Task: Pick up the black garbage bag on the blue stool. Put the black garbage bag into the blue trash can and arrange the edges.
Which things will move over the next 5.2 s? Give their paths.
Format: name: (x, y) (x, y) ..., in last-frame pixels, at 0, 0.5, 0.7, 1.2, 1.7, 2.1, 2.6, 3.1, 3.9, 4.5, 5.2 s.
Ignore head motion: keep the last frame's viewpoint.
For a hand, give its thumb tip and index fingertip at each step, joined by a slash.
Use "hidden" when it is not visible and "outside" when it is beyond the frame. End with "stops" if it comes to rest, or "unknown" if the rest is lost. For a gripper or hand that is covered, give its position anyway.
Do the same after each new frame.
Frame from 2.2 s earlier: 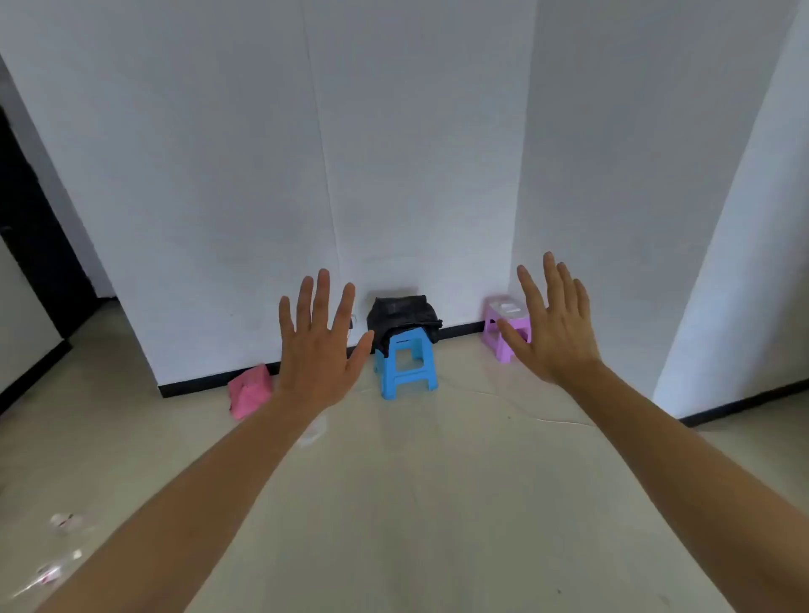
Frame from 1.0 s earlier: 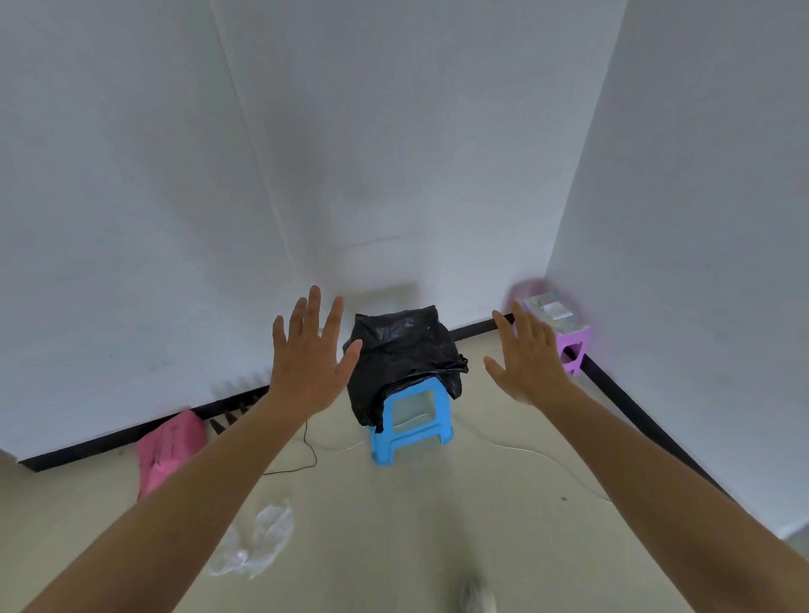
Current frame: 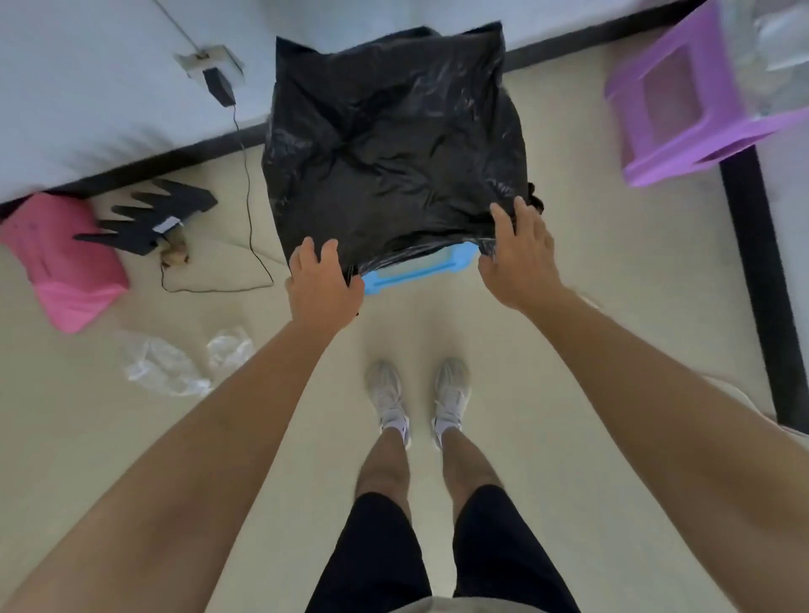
black garbage bag: (394, 152) (391, 173) (391, 183) (421, 158) (769, 467) outside outside outside outside hidden outside
left hand: (357, 278)/(330, 245) (355, 284)/(337, 261) (341, 270)/(341, 274) (354, 224)/(354, 210) (794, 282)/outside unknown
right hand: (487, 254)/(501, 205) (466, 243)/(472, 221) (477, 216)/(477, 215) (535, 184)/(540, 177) outside outside outside outside outside unknown

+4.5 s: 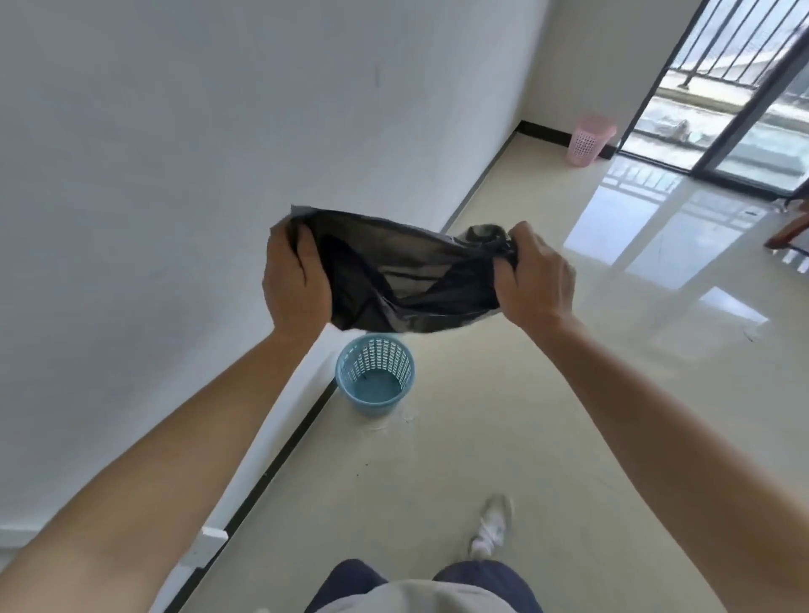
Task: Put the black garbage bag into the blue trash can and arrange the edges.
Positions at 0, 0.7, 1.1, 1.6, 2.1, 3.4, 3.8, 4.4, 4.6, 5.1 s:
black garbage bag: (402, 276) (394, 308) (388, 368) (372, 379) (363, 368) (382, 384) (386, 372) stops
left hand: (297, 230)/(302, 226) (359, 335)/(356, 341) (360, 370)/(361, 370) (349, 369)/(351, 371) (340, 357)/(344, 356) (371, 383)/(363, 391) (349, 377)/(347, 367) (357, 365)/(351, 368) (354, 364)/(351, 366) (347, 356)/(344, 362)
right hand: (505, 253)/(514, 252) (430, 317)/(436, 313) (409, 362)/(401, 359) (377, 366)/(371, 357) (370, 348)/(364, 341) (386, 377)/(398, 370) (411, 345)/(397, 331) (395, 341)/(398, 338) (407, 332)/(400, 328) (396, 337)/(385, 336)

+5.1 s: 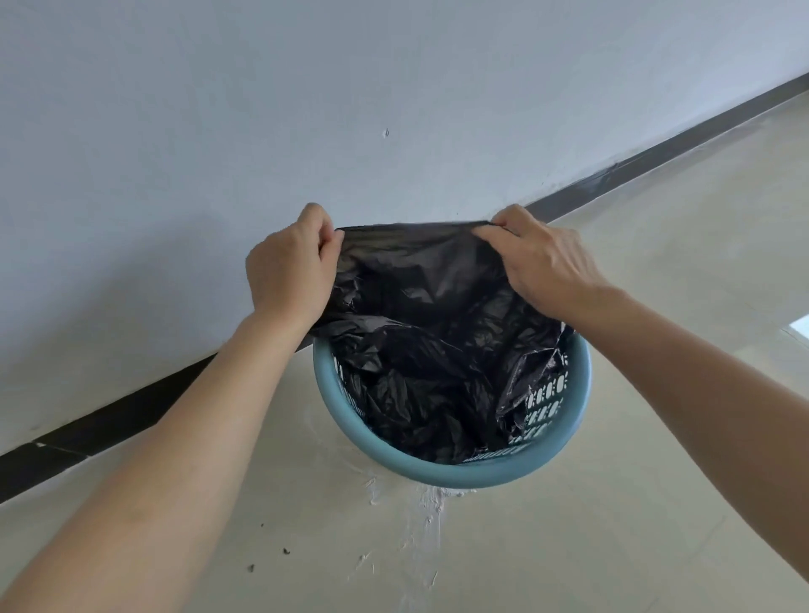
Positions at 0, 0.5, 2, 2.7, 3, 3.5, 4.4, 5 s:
black garbage bag: (436, 335) (436, 339) (504, 322) (500, 316) (494, 329) (450, 305) (449, 299) (443, 298)
blue perforated trash can: (449, 364) (453, 371) (472, 348) (486, 357) (485, 358) (441, 334) (442, 324) (437, 327)
left hand: (337, 229)/(323, 241) (376, 277)/(338, 295) (419, 320)/(472, 262) (373, 314)/(366, 336) (371, 324)/(360, 356) (339, 311)/(344, 335) (484, 384)/(466, 346) (415, 380)/(406, 374)
right hand: (510, 247)/(479, 228) (472, 252)/(481, 246) (564, 278)/(597, 298) (402, 411)/(396, 396) (454, 431)/(401, 419) (529, 405)/(505, 414) (531, 292)/(549, 286) (554, 308)/(540, 314)

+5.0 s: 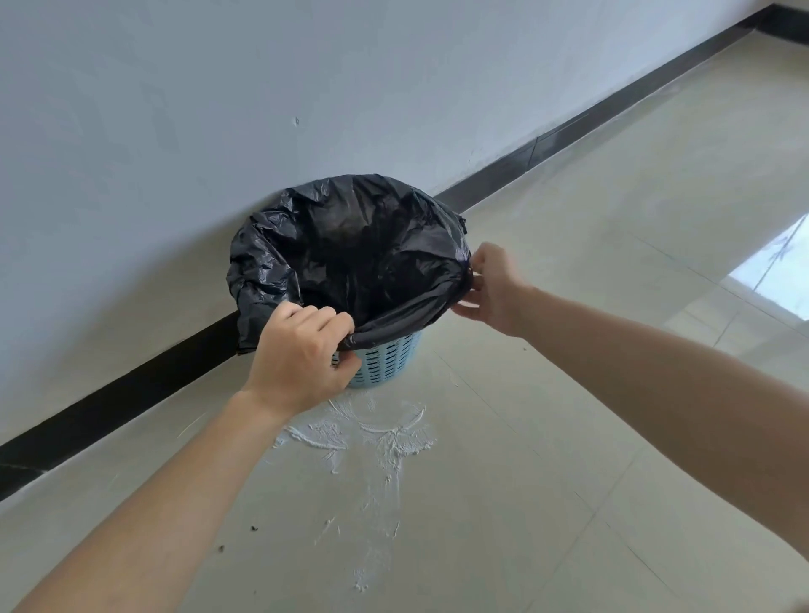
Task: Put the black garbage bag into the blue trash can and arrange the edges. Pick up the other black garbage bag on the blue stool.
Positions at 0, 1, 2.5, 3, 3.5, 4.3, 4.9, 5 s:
black garbage bag: (351, 259) (328, 261) (288, 279) (289, 268) hidden hidden hidden hidden
blue perforated trash can: (358, 291) (335, 291) (293, 297) (294, 285) hidden hidden hidden hidden
left hand: (345, 343)/(337, 339) (337, 345)/(325, 346) (332, 345)/(297, 370) (331, 347)/(301, 365) unknown
right hand: (469, 264)/(456, 270) (420, 233)/(439, 209) (402, 267)/(401, 241) (395, 256)/(412, 229) unknown

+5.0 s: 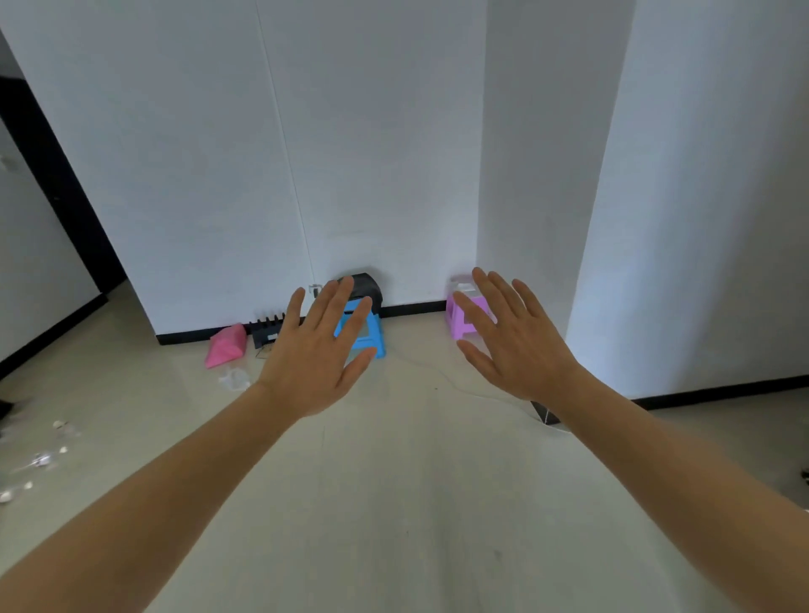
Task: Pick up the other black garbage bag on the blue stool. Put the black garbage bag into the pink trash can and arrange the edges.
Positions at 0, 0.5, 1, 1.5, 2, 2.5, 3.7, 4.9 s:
black garbage bag: (359, 289) (359, 289) (359, 289) (359, 289) (359, 289) (359, 289) (412, 234) (275, 527)
left hand: (371, 345)/(362, 299) (357, 240)/(348, 223) (334, 204)/(328, 199) (335, 203)/(329, 201) (328, 243)/(327, 240) (337, 294)/(336, 294) (395, 216)/(401, 209) (340, 545)/(358, 535)
right hand: (463, 340)/(464, 295) (394, 240)/(393, 220) (363, 208)/(362, 194) (360, 208)/(361, 198) (352, 244)/(354, 239) (359, 291)/(362, 287) (408, 230)/(417, 217) outside

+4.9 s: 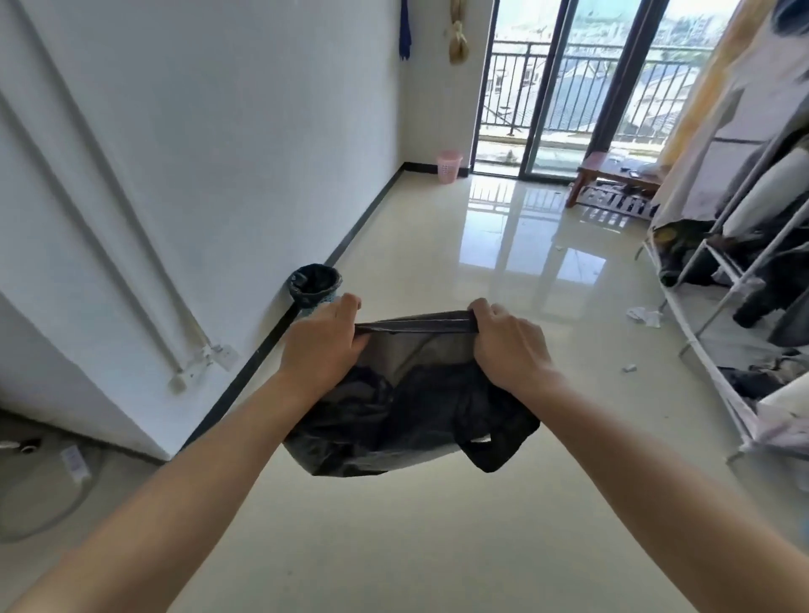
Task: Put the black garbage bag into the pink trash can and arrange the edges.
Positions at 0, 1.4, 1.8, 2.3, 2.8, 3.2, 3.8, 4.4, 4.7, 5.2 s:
black garbage bag: (411, 394) (471, 127) (474, 103) (464, 95) (473, 97) (460, 99) (456, 112) (450, 154) (447, 160) (448, 168)
left hand: (364, 343)/(350, 316) (448, 115)/(450, 111) (453, 95)/(454, 93) (449, 85)/(451, 83) (455, 85)/(457, 84) (454, 88)/(450, 86) (440, 106)/(440, 104) (442, 147)/(441, 148) (441, 154)/(443, 155) (443, 162)/(442, 164)
right hand: (487, 329)/(478, 315) (490, 118)/(495, 111) (489, 94)/(493, 88) (477, 87)/(481, 83) (480, 88)/(487, 89) (466, 90)/(472, 91) (471, 103)/(472, 103) (458, 148)/(457, 149) (453, 157)/(452, 158) (456, 165)/(456, 165)

